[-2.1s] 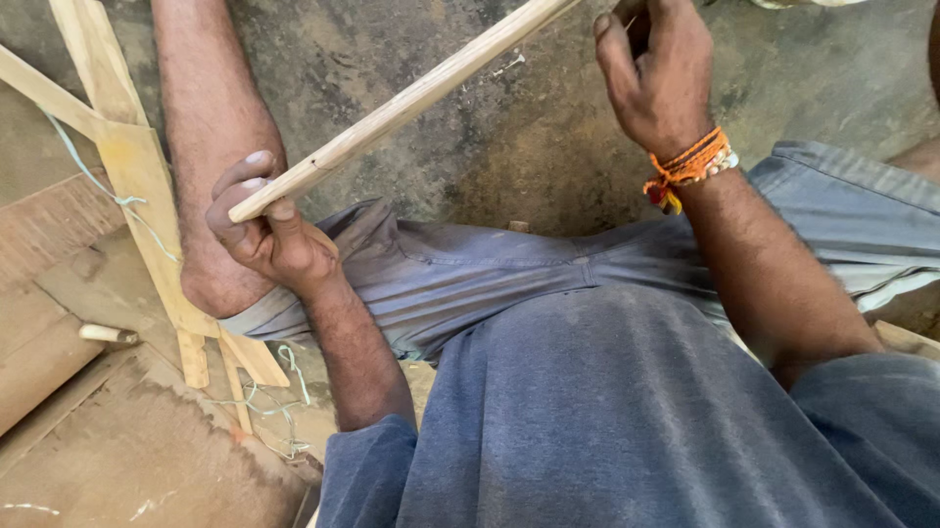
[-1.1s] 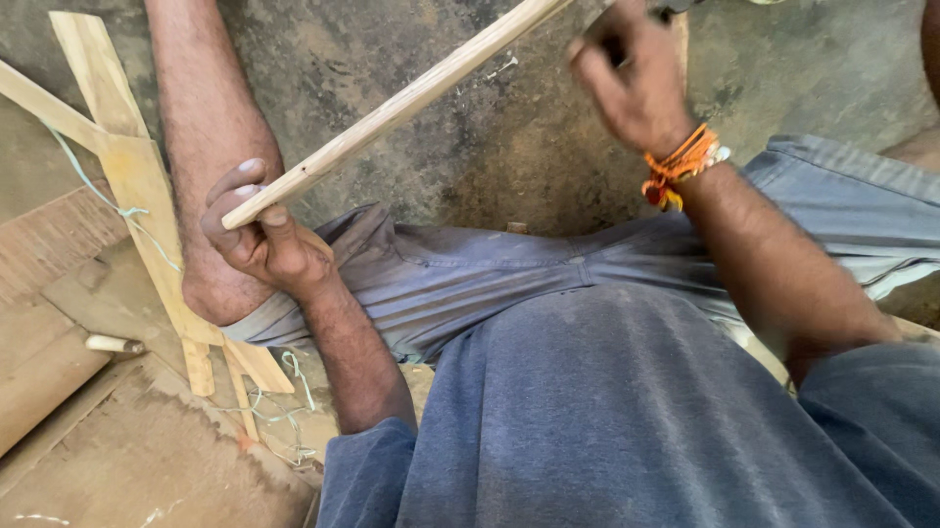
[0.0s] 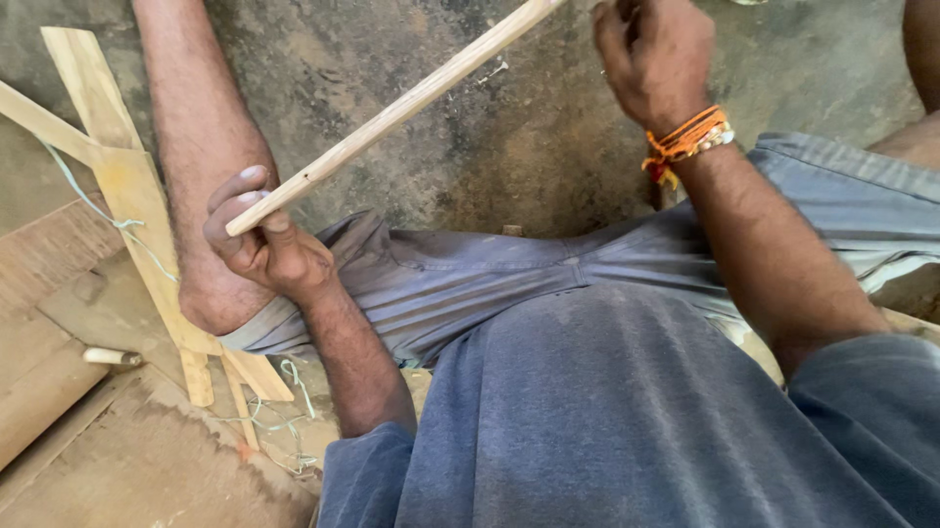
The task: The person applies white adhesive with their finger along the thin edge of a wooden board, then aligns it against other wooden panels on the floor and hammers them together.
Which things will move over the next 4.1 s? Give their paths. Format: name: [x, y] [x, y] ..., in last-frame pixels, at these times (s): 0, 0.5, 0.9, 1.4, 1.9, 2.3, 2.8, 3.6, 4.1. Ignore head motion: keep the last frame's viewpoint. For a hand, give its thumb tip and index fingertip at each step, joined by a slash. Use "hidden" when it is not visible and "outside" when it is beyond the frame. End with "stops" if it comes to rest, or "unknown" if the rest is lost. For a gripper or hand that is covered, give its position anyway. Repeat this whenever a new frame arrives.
wide two-piece wooden panel: [414, 100] [414, 103] [416, 108] [409, 113] [411, 109] [413, 110] [415, 108] [427, 101] [474, 105]
left hand: [275, 211]/[255, 205] [272, 210]/[256, 206] [281, 210]/[261, 203] [290, 206]/[263, 199] [299, 202]/[272, 196] [302, 200]/[274, 197] [306, 202]/[278, 199] [306, 202]/[272, 197] [348, 208]/[309, 214]
right hand: [616, 19]/[623, 24] outside/[668, 13] unknown

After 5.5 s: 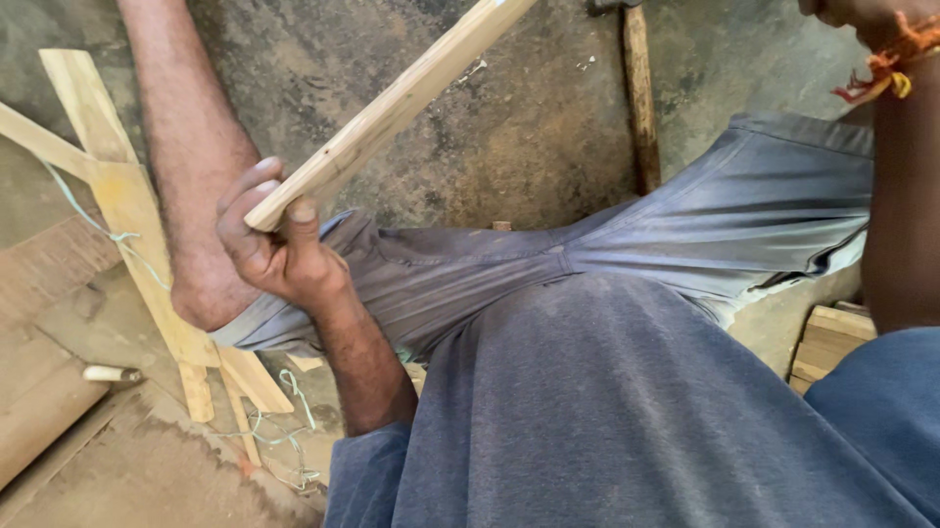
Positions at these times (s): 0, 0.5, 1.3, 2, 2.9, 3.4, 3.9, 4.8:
wide two-piece wooden panel: [411, 95] [402, 107] [401, 110] [404, 122] [402, 119] [405, 116] [404, 112] [342, 142]
left hand: [304, 199]/[270, 195] [333, 205]/[299, 200] [349, 198]/[311, 190] [359, 198]/[320, 191] [354, 200]/[314, 192] [353, 203]/[316, 193] [356, 197]/[314, 189] [330, 203]/[300, 176]
right hand: outside [534, 107]/[561, 9] [470, 123]/[466, 76] [454, 146]/[433, 90] [464, 132]/[463, 91] [491, 103]/[496, 71] unknown

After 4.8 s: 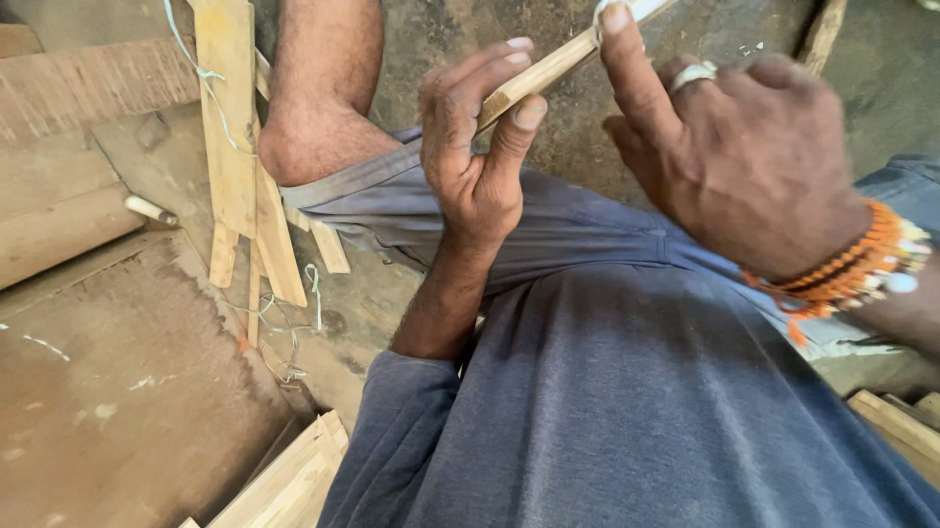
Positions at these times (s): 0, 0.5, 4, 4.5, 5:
wide two-piece wooden panel: [590, 41] [595, 44] outside stops
right hand: [620, 144]/[625, 13] [562, 187]/[592, 39] [626, 133]/[656, 121] unknown

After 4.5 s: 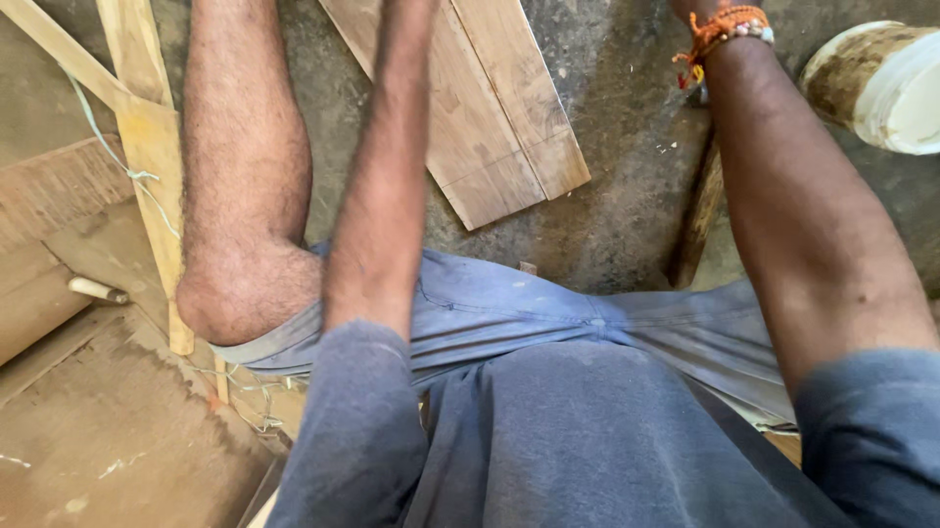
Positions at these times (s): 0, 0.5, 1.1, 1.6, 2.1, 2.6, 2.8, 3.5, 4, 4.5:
narrow pale wooden board with angled end: hidden [653, 19] outside outside outside outside outside [466, 87] [439, 103] [433, 106]

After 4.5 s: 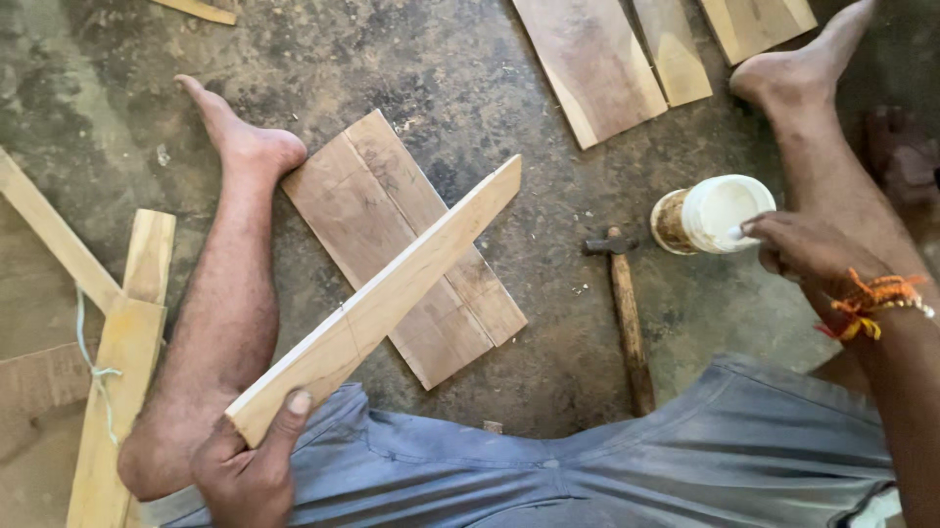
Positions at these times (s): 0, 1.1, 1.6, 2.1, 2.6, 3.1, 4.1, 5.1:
narrow pale wooden board with angled end: [382, 301] [414, 347] [416, 352] [417, 352] [418, 353] stops
left hand: [298, 401]/[287, 383] [322, 472]/[307, 448] [332, 461]/[306, 448] [331, 459]/[307, 449] [331, 461]/[307, 451] [331, 463]/[308, 454] [329, 470]/[305, 456] [336, 473]/[309, 458]
right hand: [750, 231]/[740, 242] [545, 322]/[546, 267] [514, 315]/[508, 249] [520, 308]/[513, 262] [512, 306]/[504, 261] [517, 297]/[518, 254] [530, 294]/[535, 240] [537, 261]/[534, 245]

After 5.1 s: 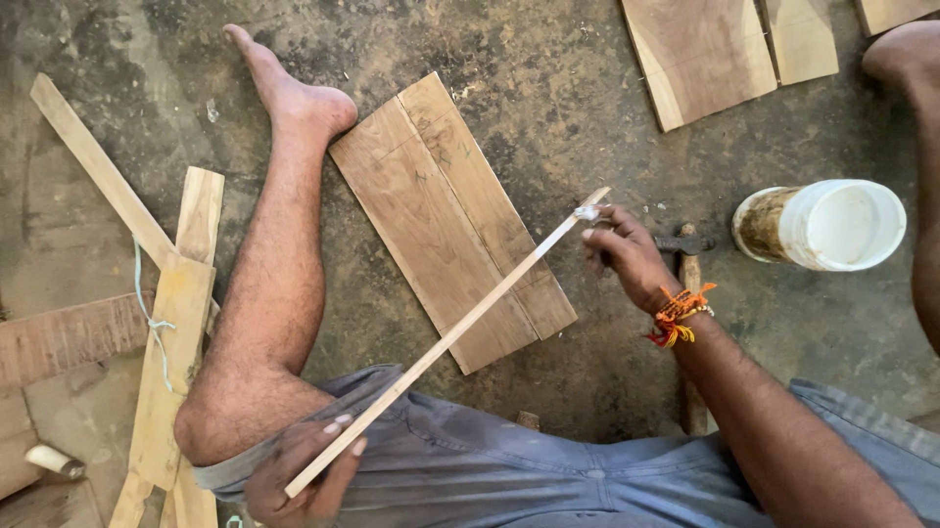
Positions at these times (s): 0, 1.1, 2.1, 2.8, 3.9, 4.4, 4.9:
narrow pale wooden board with angled end: [454, 334] [449, 325] [454, 320] [473, 249] hidden [492, 212] [471, 241]
left hand: [358, 443]/[331, 429] [212, 31]/[257, 28] [219, 29]/[249, 32] outside outside outside outside
right hand: [590, 233]/[588, 211] [581, 253]/[589, 202] [565, 262]/[583, 214] [825, 52]/outside outside [890, 143]/[904, 92] [809, 170]/[796, 154]

